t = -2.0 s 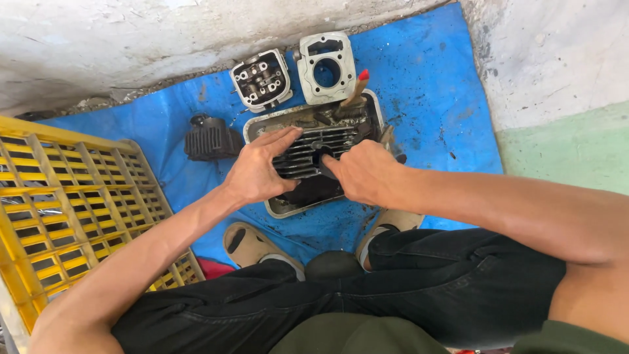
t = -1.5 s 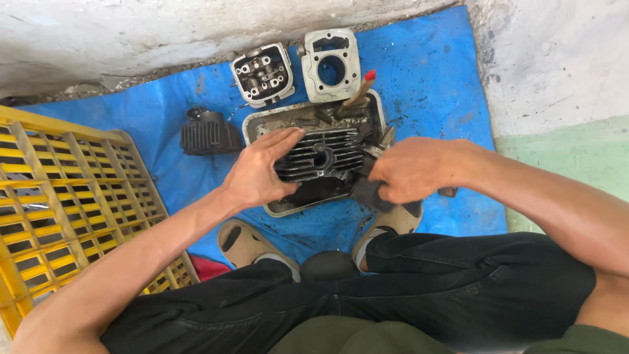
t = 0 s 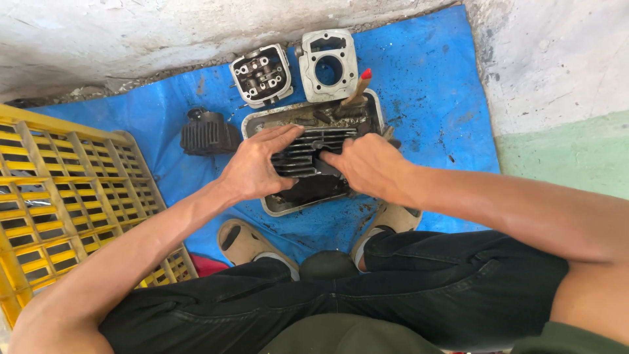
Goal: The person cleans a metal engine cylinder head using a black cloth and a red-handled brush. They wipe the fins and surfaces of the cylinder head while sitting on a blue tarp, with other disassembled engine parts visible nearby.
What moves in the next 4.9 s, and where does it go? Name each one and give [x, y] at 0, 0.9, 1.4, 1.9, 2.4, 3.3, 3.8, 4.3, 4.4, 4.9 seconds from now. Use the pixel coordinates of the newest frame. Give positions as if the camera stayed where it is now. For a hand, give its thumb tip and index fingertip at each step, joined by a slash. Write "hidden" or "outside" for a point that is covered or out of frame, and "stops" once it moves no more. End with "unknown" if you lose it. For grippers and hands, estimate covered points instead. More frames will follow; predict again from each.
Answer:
black finned cylinder head: [311, 153] [312, 154] [312, 153] [314, 153] [312, 152] [314, 147] [312, 144] [311, 140] [311, 139] [311, 147]
black cloth: [328, 165] [327, 166] [329, 163] [353, 184] [343, 163] [333, 155] [324, 151] [324, 142] [322, 141] [323, 151]
left hand: [291, 184]/[300, 126] [293, 185]/[303, 128] [290, 183]/[301, 126] [294, 182]/[302, 126] [294, 182]/[301, 125] [296, 178]/[304, 121] [294, 173]/[299, 117] [293, 170]/[295, 112] [293, 172]/[295, 112] [293, 175]/[300, 118]
right hand: [353, 167]/[329, 152] [346, 173]/[330, 158] [355, 165]/[321, 145] [341, 169]/[321, 167] [356, 164]/[343, 155] [350, 176]/[349, 163] [344, 166]/[342, 160] [342, 160]/[329, 146] [343, 161]/[335, 153] [345, 162]/[333, 152]

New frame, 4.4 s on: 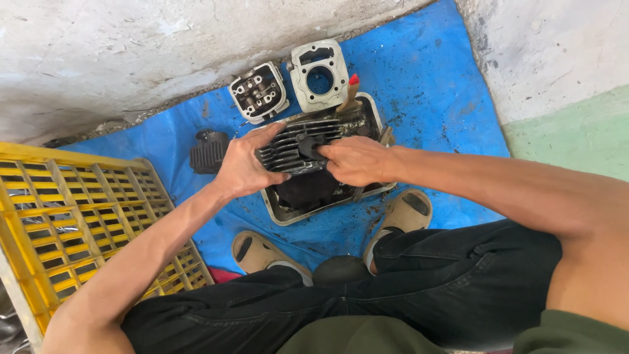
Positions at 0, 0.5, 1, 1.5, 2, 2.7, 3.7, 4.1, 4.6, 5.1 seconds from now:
black finned cylinder head: [299, 147] [300, 153] [303, 156] [306, 158] [306, 155] [303, 149] stops
black cloth: [312, 148] [313, 157] [319, 163] [347, 156] [349, 143] [318, 149] [332, 177] [317, 153] [324, 166] [315, 150]
left hand: [284, 178]/[282, 122] [285, 181]/[287, 128] [288, 184]/[291, 131] [289, 185]/[293, 133] [287, 181]/[290, 127] stops
right hand: [333, 165]/[326, 159] [335, 165]/[323, 157] [340, 168]/[329, 156] [342, 137]/[345, 123] [337, 137]/[335, 115] [347, 160]/[316, 149] [330, 178]/[317, 157] [332, 164]/[317, 154] [344, 180]/[318, 166] [342, 164]/[343, 160]

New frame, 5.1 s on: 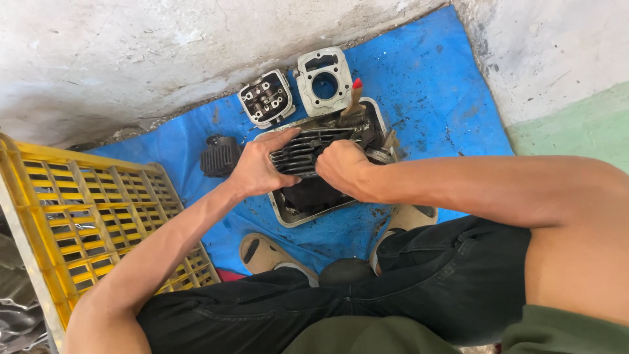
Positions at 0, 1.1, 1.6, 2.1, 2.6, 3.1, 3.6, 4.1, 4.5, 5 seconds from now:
black cloth: [320, 154] [334, 173] [338, 169] [339, 180] [338, 191] [327, 182] [350, 165] [316, 167] [319, 165] [343, 194]
right hand: [346, 168]/[348, 164] [335, 156]/[338, 157] [357, 173]/[319, 162] [336, 160]/[329, 165] [336, 172]/[337, 173] [342, 192]/[331, 175] [366, 187]/[361, 165] [330, 179]/[321, 172] [335, 176]/[329, 173] [331, 179]/[333, 179]

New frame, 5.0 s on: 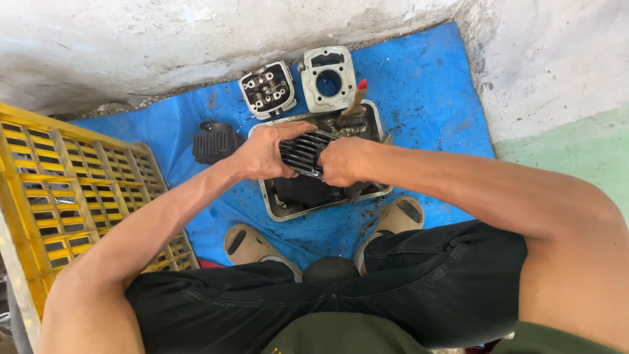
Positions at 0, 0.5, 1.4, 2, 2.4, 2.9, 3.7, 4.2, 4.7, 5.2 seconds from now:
black cloth: [346, 189] [352, 189] [324, 158] [324, 157] [323, 156] [322, 154] [323, 154] [330, 195] [339, 185] [339, 180]
right hand: [336, 173]/[337, 174] [337, 170]/[327, 166] [339, 171]/[333, 170] [337, 170]/[336, 169] [340, 168]/[332, 167] [340, 171]/[336, 168] [334, 169]/[331, 164] [324, 171]/[330, 176] [333, 167]/[318, 159] [334, 164]/[317, 155]

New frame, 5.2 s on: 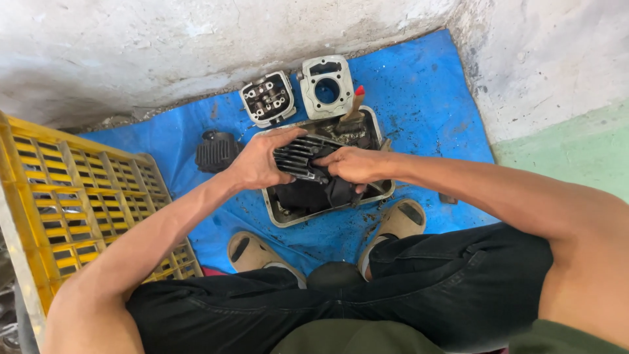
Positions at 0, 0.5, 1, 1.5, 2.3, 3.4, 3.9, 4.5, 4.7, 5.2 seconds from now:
black cloth: [337, 187] [346, 188] [340, 188] [342, 189] [348, 190] [323, 161] [323, 158] [326, 139] [325, 141] [325, 136]
right hand: [332, 171]/[315, 163] [327, 164]/[320, 165] [325, 169]/[321, 169] [329, 168]/[323, 170] [335, 172]/[334, 172] [337, 166]/[339, 166] [342, 165]/[342, 165] [347, 155]/[327, 151] [341, 159]/[321, 155] [338, 160]/[321, 152]

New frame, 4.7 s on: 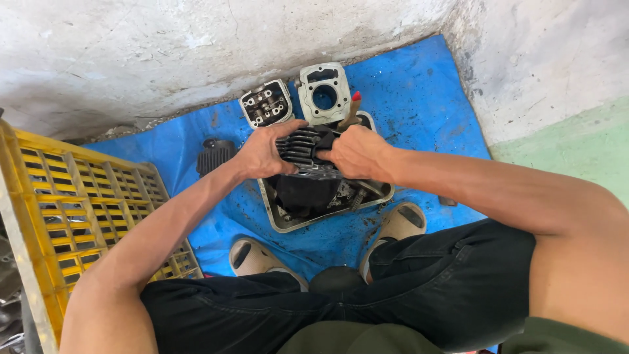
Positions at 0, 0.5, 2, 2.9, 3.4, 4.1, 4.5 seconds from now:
black finned cylinder head: [309, 153] [310, 150] [322, 138] [311, 136] stops
black cloth: [325, 143] [325, 137] [351, 159] [337, 149] [335, 145] stops
left hand: [293, 172]/[305, 122] [296, 172]/[306, 122] [312, 163]/[300, 114] [306, 162]/[294, 116] [303, 162]/[289, 116] stops
right hand: [341, 159]/[322, 156] [339, 160]/[322, 153] [364, 152]/[362, 144] [314, 166]/[317, 151] [313, 167]/[314, 146] [315, 170]/[312, 153] [314, 167]/[312, 153]

